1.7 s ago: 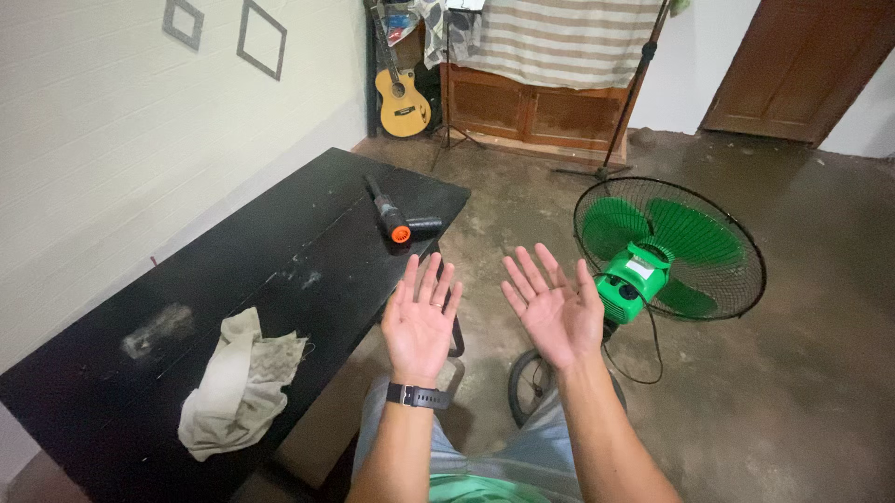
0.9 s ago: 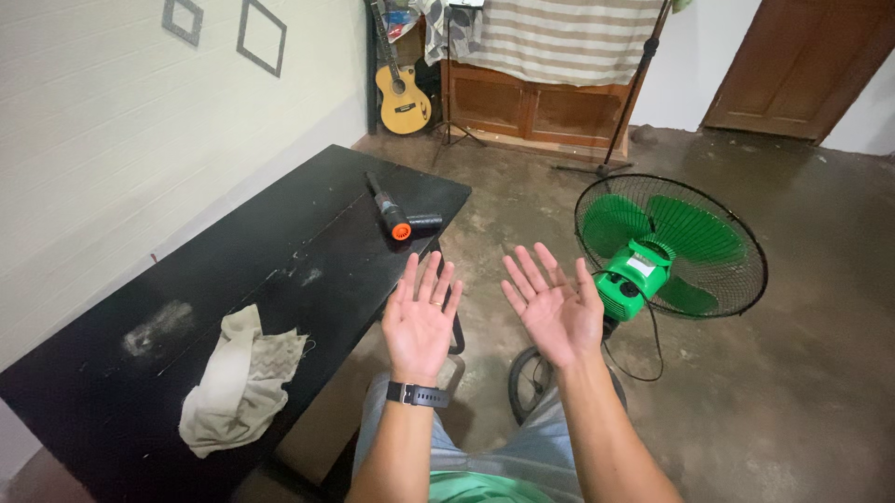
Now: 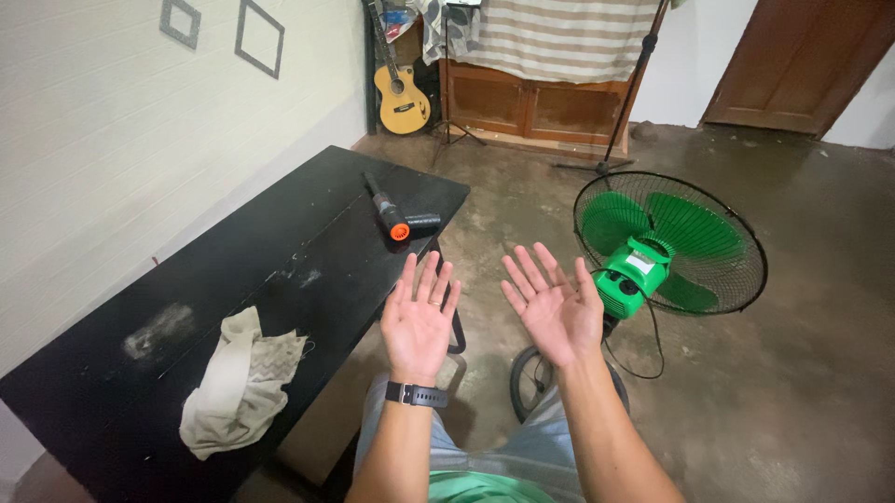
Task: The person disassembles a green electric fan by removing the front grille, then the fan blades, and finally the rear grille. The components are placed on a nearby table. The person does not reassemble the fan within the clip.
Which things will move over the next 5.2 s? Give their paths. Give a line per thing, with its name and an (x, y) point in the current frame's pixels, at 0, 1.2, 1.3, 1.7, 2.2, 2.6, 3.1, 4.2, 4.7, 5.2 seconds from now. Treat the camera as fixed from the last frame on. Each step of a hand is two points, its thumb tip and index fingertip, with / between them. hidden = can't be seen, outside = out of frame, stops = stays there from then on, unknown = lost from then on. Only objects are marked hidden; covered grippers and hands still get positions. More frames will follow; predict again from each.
green electric stand fan: (654, 256) (654, 256) (654, 256) (654, 256) (646, 247) (638, 246) (646, 252) (633, 262) (619, 256) (633, 248)
left hand: (398, 283)/(414, 255) (414, 280)/(431, 249) (427, 280)/(443, 251) (497, 281)/(510, 263) (610, 305)/(594, 265) (609, 327)/(591, 273) (599, 327)/(600, 272) (549, 304)/(583, 270) (629, 312)/(597, 262) (637, 324)/(610, 249)
right hand: (581, 261)/(537, 245) (603, 269)/(564, 250) (616, 274)/(579, 254) (710, 296)/(679, 277) (724, 291)/(709, 278) (694, 291)/(730, 271) (688, 310)/(736, 288) (599, 363)/(672, 333) (594, 369)/(654, 335) (582, 375)/(634, 341)

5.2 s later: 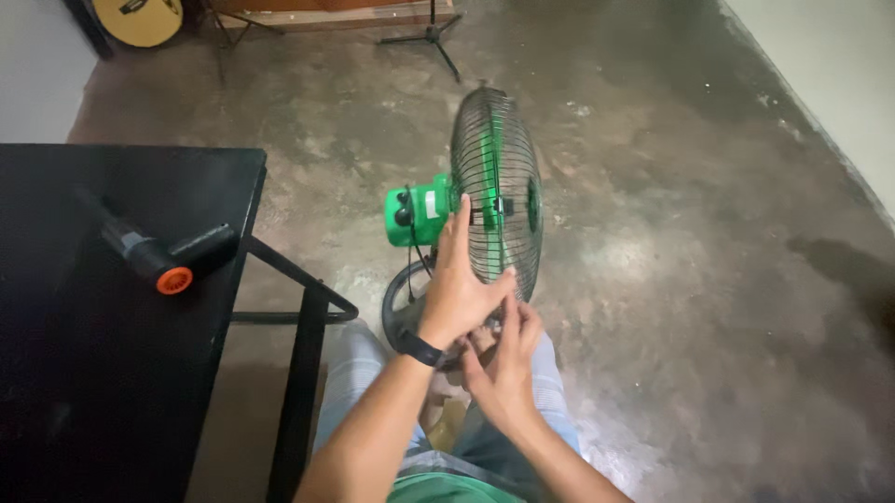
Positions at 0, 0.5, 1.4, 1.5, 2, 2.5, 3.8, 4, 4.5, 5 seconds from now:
green electric stand fan: (478, 207) (468, 234) (455, 230) (456, 231) (451, 237) (460, 256) (488, 261) (485, 258) (479, 256) (474, 253)
left hand: (512, 274)/(459, 194) (430, 291)/(432, 201) (373, 278)/(369, 255) (367, 276)/(362, 256) (332, 251)/(336, 251) (342, 261)/(322, 241) (518, 199)/(514, 193) (517, 198)/(513, 193) (516, 196)/(514, 187) (452, 346)/(358, 307)
right hand: (470, 344)/(514, 290) (504, 267)/(502, 260) (541, 144)/(537, 130) (546, 145)/(540, 132) (562, 176)/(551, 172) (564, 185)/(562, 191) (564, 197)/(563, 203) (565, 198)/(565, 202) (573, 189)/(562, 202) (577, 181)/(555, 181)

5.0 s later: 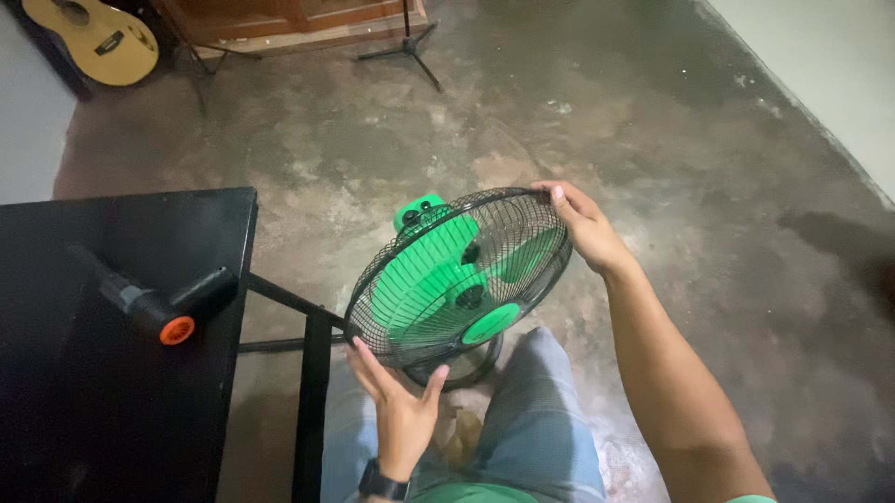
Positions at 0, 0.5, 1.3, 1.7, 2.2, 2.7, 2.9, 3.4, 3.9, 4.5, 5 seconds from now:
green electric stand fan: (456, 277) (444, 260) (425, 274) (418, 269) (425, 262) (421, 263) (410, 261) (402, 263) (409, 264) (406, 262) (401, 259)
left hand: (446, 365)/(348, 336) (393, 302)/(315, 252) (402, 263)/(404, 216) (475, 221)/(470, 208) (460, 219)/(456, 216) (464, 214)/(456, 213) (457, 210)/(454, 208) (453, 208)/(450, 214) (456, 210)/(451, 218) (450, 205)/(445, 213) (451, 197)/(445, 192)
right hand: (553, 189)/(532, 190) (516, 266)/(530, 215) (489, 278)/(517, 235) (486, 260)/(505, 232) (468, 265)/(481, 234) (462, 268)/(482, 252) (466, 258)/(476, 242) (459, 278)/(483, 260) (464, 276)/(499, 260) (495, 289)/(519, 286) (528, 290)/(539, 289)

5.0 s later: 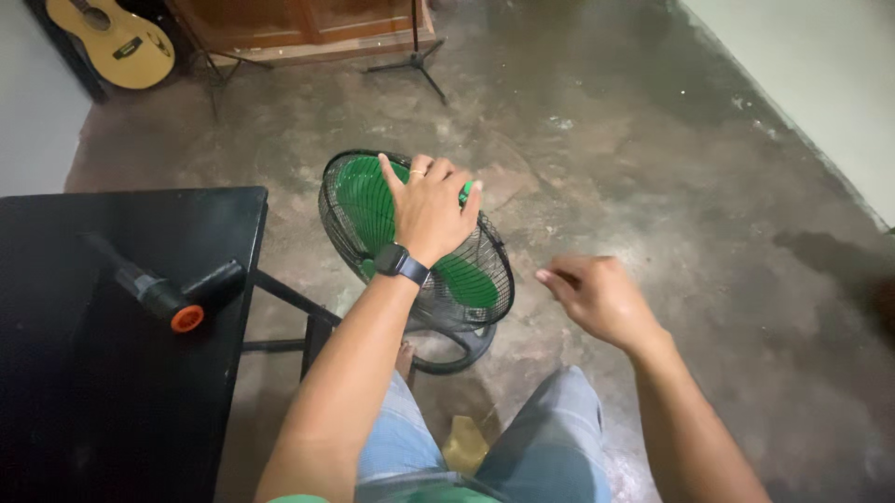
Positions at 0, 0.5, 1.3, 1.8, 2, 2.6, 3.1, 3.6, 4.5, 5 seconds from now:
green electric stand fan: (422, 245) (432, 239) (437, 239) (458, 233) (459, 233) (477, 242) (488, 242) (492, 232) (496, 217) (500, 218)
left hand: (474, 187)/(467, 183) (416, 159)/(407, 139) (333, 180)/(335, 178) (348, 237)/(349, 230) (348, 242)/(348, 239) (378, 278)/(370, 294) (402, 307)/(384, 307) (441, 320)/(430, 327) (467, 322)/(456, 333) (464, 316)/(463, 339)
right hand: (543, 277)/(553, 277) (616, 328)/(596, 323) (538, 206)/(541, 195) (567, 182)/(570, 175) (568, 183)/(578, 174) (507, 299)/(530, 287) (527, 277)/(550, 268) (450, 254)/(496, 198) (466, 210)/(474, 180) (469, 209)/(476, 185)

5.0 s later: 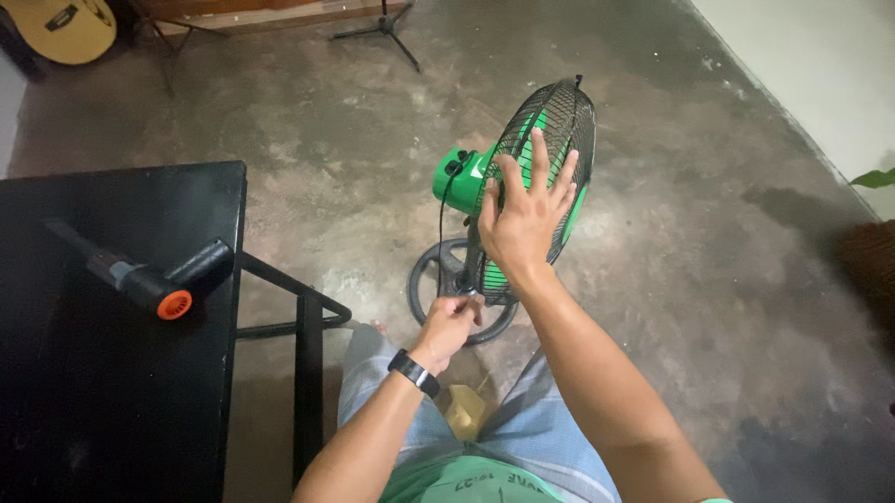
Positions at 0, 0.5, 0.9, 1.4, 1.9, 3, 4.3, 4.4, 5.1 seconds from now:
green electric stand fan: (517, 196) (520, 197) (535, 199) (534, 210) (530, 222) (515, 216) (481, 242) stops
left hand: (481, 298)/(481, 321) (483, 299)/(469, 303) (524, 261)/(477, 184) (513, 256)/(464, 174) (491, 261)/(452, 177) (450, 238)/(421, 157) (378, 260)/(399, 256) stops
right hand: (490, 188)/(497, 162) (483, 190)/(494, 158) (520, 203)/(539, 167) (614, 195)/(620, 187) (634, 166)/(617, 171) (625, 191)/(603, 198) (567, 305)/(559, 313) (566, 306)/(564, 310) (566, 299)/(565, 306)

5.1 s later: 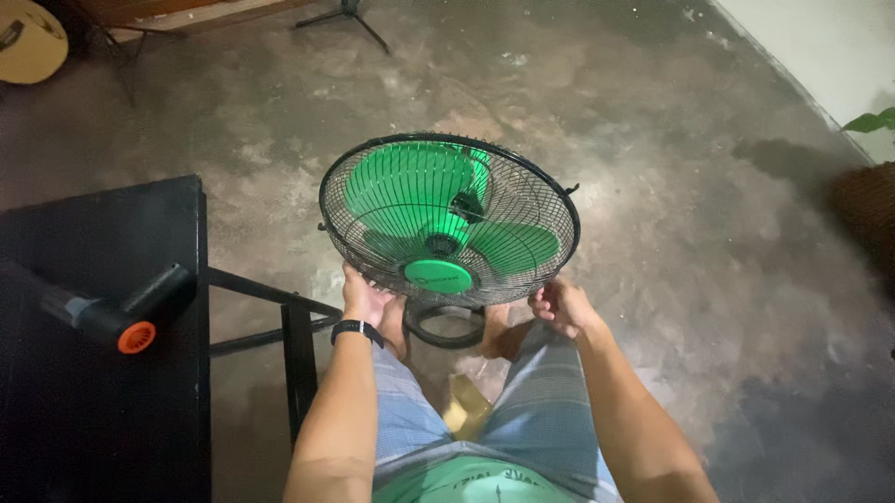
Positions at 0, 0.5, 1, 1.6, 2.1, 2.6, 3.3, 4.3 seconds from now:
left hand: (346, 259)/(374, 254) (350, 260)/(379, 252) (397, 275)/(414, 265) (418, 286)/(424, 269) (422, 286)/(423, 275) (428, 289)/(433, 285) (420, 283)/(430, 283) (425, 273)/(439, 272)
right hand: (545, 281)/(544, 289) (547, 275)/(543, 284) (542, 259)/(536, 269) (550, 260)/(530, 258) (587, 180)/(582, 170) (592, 146)/(569, 155) (580, 141)/(570, 165) (588, 142)/(574, 153)

